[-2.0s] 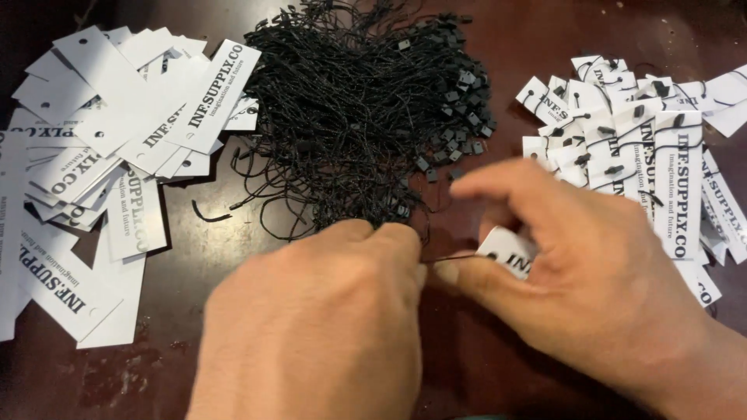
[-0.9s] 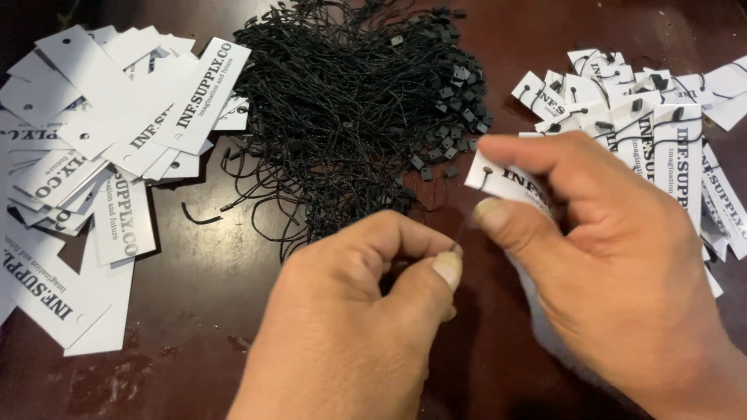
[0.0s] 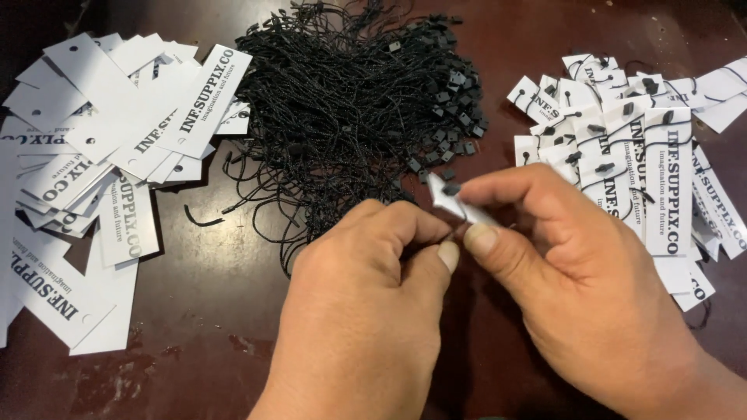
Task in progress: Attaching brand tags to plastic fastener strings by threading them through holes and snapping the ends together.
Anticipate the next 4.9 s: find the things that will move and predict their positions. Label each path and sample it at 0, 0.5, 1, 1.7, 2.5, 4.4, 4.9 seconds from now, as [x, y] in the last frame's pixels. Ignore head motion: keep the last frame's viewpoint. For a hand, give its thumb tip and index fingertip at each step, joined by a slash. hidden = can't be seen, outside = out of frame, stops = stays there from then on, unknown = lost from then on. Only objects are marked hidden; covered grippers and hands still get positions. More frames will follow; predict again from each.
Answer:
white brand tag: [469, 213] [481, 254] [517, 236] [498, 215] [492, 236] [723, 117] [662, 182]
black fastener string: [456, 203] [462, 219] [506, 210] [484, 206] [455, 201] [710, 78] [662, 121]
left hand: [450, 244]/[453, 247] [521, 118]/[465, 120] [495, 83]/[411, 88] [516, 222]/[420, 143] [516, 242]/[463, 171] [285, 223]/[296, 209] [245, 227]/[238, 202]
right hand: [478, 224]/[480, 191] [487, 212]/[490, 184] [509, 188]/[516, 168] [529, 182]/[526, 163] [513, 185]/[510, 171] [724, 99]/[712, 94] [438, 226]/[422, 195]

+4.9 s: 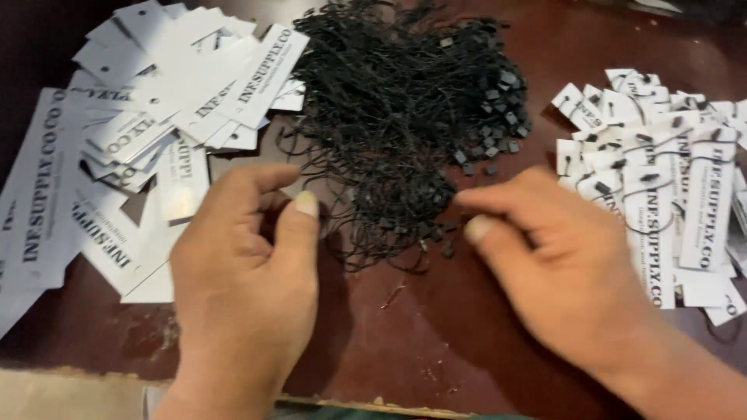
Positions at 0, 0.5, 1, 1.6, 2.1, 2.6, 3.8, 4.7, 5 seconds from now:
black fastener string: hidden hidden hidden hidden [444, 223] [471, 199] [501, 210] [486, 240] [483, 240]
left hand: [303, 199]/[298, 175] [315, 209]/[309, 180] [318, 212]/[311, 187] [315, 211]/[309, 188] [315, 210]/[309, 189] [451, 245]/[451, 177] [474, 213]/[458, 222] [435, 294]/[426, 266] [442, 318]/[451, 269]
right hand: [485, 219]/[470, 188] [429, 239]/[436, 234] [449, 220]/[460, 237] [449, 216]/[483, 239] [457, 221]/[477, 239] [492, 174]/[507, 181] [485, 270]/[458, 167] [489, 267]/[497, 298] [483, 290]/[451, 200]

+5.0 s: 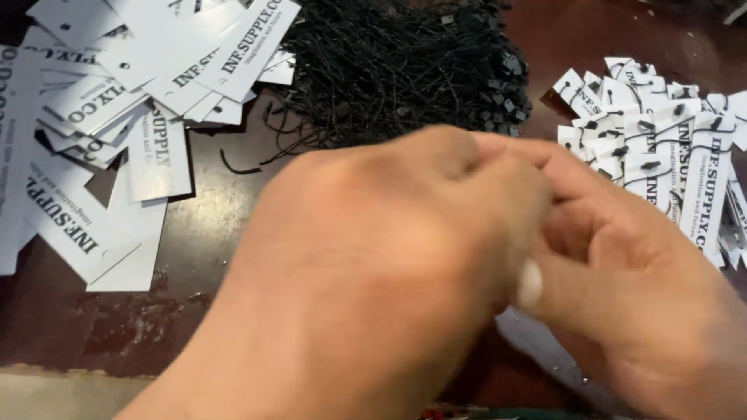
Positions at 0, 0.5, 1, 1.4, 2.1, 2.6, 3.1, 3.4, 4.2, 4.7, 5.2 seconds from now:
black fastener string: [489, 218] [484, 219] [509, 205] [494, 243] [409, 192] [408, 186] [434, 202] [424, 206] [420, 219] [424, 214] [437, 215]
white brand tag: hidden hidden hidden hidden hidden hidden hidden hidden hidden [159, 26] [412, 176]
left hand: [444, 301]/[455, 248] [469, 197]/[453, 237] [475, 195]/[441, 218] [361, 159]/[376, 172] [365, 175]/[385, 160] [398, 209]/[416, 158] [313, 124]/[300, 113] [236, 90]/[183, 87] [229, 98]/[173, 76] [199, 67]/[161, 63] [347, 206]/[366, 162]
right hand: [495, 268]/[455, 175] [540, 198]/[522, 235] [450, 224]/[468, 261] [518, 215]/[493, 220] [423, 193]/[408, 184] [406, 227]/[402, 189] [438, 180]/[441, 186] [429, 192]/[432, 200] [427, 193]/[431, 207] [430, 199]/[430, 210] [471, 198]/[465, 189]

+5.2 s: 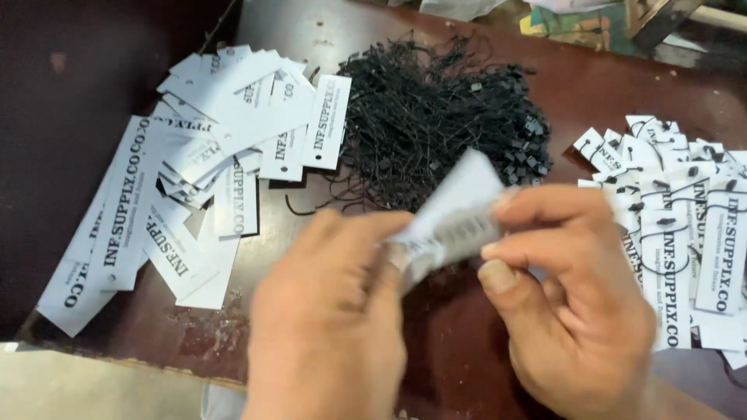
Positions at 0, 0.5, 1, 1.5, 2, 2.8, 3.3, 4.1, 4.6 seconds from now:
black fastener string: [467, 265] [480, 268] [494, 270] [508, 284] [523, 299] [524, 304] [512, 276] [493, 235] [553, 209]
white brand tag: [446, 237] [438, 217] [471, 185] [480, 229] [480, 301] [494, 299] [540, 350] [561, 290] [608, 272]
white brand tag: [458, 196] [405, 245] [255, 177] stops
left hand: [391, 257]/[408, 222] [406, 155]/[412, 112] [269, 190]/[181, 105] [526, 201]/[514, 172] [516, 177]/[519, 140] [479, 267]/[500, 239] [489, 260]/[475, 275] [383, 161]/[393, 185] [428, 222]/[432, 233]
right hand: [495, 260]/[490, 251] [485, 190]/[484, 203] [490, 161]/[493, 183] [504, 200]/[507, 214] [516, 217]/[521, 230] [493, 228]/[498, 228] [510, 244]/[486, 261] [542, 226]/[538, 223] [596, 198]/[589, 196]

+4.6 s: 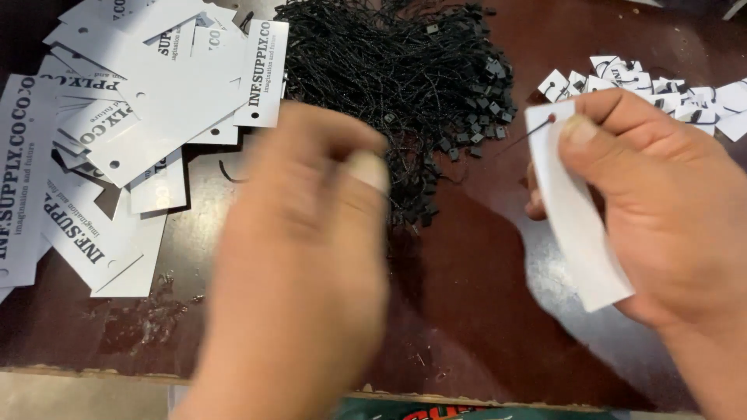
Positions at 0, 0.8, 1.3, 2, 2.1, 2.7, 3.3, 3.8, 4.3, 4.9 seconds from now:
black fastener string: [514, 142] [513, 151] [512, 162] [511, 179] [493, 162] [498, 184] [525, 179] [508, 191] [523, 159] [512, 184]
white brand tag: [574, 210] hidden hidden [599, 230] [584, 209] [542, 233] [557, 218] [536, 231] [533, 174] [531, 206]
left hand: [377, 167]/[381, 178] [550, 240]/[533, 240] [484, 206]/[482, 219] [425, 220]/[448, 185] [430, 230]/[453, 194] [470, 235]/[491, 195] [490, 240]/[508, 188] [465, 220]/[460, 236] [476, 213]/[484, 211] [473, 206]/[472, 218]
right hand: [559, 131]/[552, 130] [543, 160]/[518, 161] [512, 260]/[522, 239] [591, 166]/[542, 109] [586, 131]/[533, 126] [514, 158]/[466, 185] [537, 150]/[508, 154] [522, 185]/[509, 150] [536, 160]/[513, 126] [524, 160]/[513, 155]

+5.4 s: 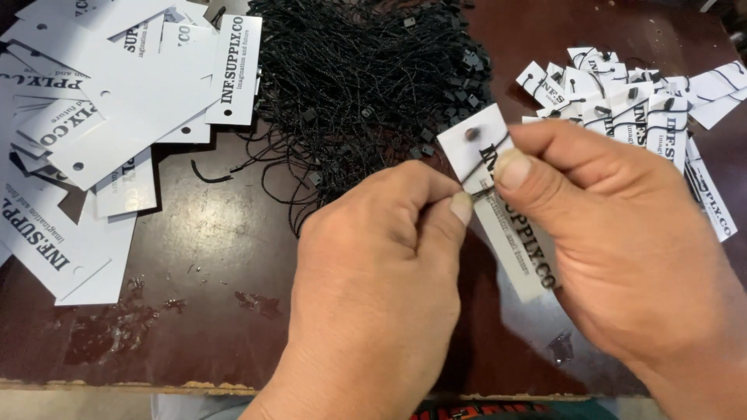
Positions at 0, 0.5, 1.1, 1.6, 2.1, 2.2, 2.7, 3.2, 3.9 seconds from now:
black fastener string: [481, 173] [473, 188] [667, 52] [613, 92] stops
white brand tag: [502, 204] [466, 183] [664, 61] [617, 120] stops
black fastener string: hidden hidden hidden hidden hidden hidden [400, 221] [410, 203] [409, 202]
left hand: [457, 202]/[460, 222] [466, 198]/[471, 234] [304, 210]/[309, 191] [248, 208]/[252, 184] [261, 207]/[272, 196] [265, 207]/[274, 197] [267, 210]/[275, 199] [268, 212]/[278, 200] [276, 216]/[282, 207]
right hand: [499, 163]/[489, 153] [492, 185]/[455, 164] [661, 101]/[660, 71] [445, 230]/[431, 198] [402, 226]/[395, 197] [404, 224]/[397, 211] [415, 209]/[417, 205] [429, 185]/[437, 203] [426, 210]/[417, 190]

